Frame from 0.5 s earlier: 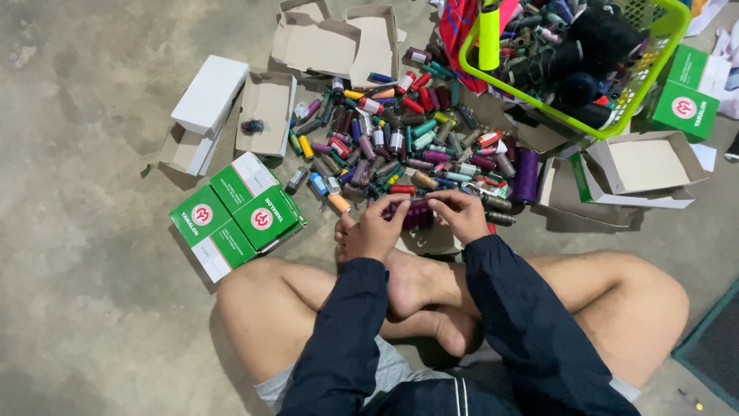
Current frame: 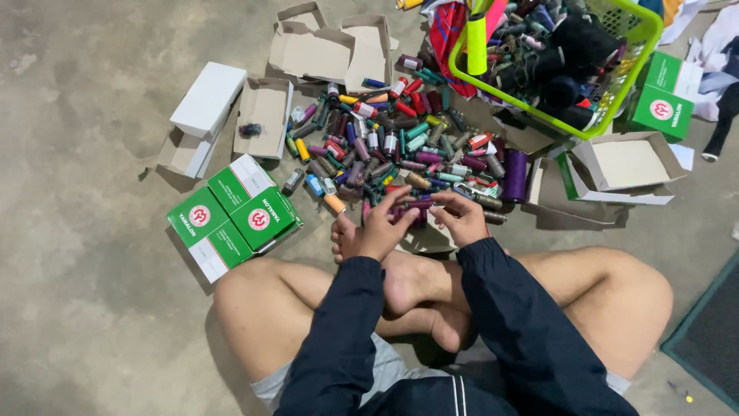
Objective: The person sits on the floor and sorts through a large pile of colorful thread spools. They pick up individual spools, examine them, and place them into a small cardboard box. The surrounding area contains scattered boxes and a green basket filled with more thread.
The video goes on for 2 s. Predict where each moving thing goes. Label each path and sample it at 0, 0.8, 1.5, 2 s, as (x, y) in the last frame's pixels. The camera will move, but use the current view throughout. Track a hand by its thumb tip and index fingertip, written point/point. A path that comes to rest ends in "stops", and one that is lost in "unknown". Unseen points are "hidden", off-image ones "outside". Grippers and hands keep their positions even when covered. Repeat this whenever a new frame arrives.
dark purple thread spool: (418, 205) (415, 201) (412, 205) (399, 194)
left hand: (415, 211)/(411, 186) (413, 211)/(412, 198) (416, 213)/(416, 199) (402, 202)/(397, 188)
right hand: (431, 209)/(433, 194) (435, 195)/(430, 191) (424, 199)/(422, 192) (438, 194)/(442, 186)

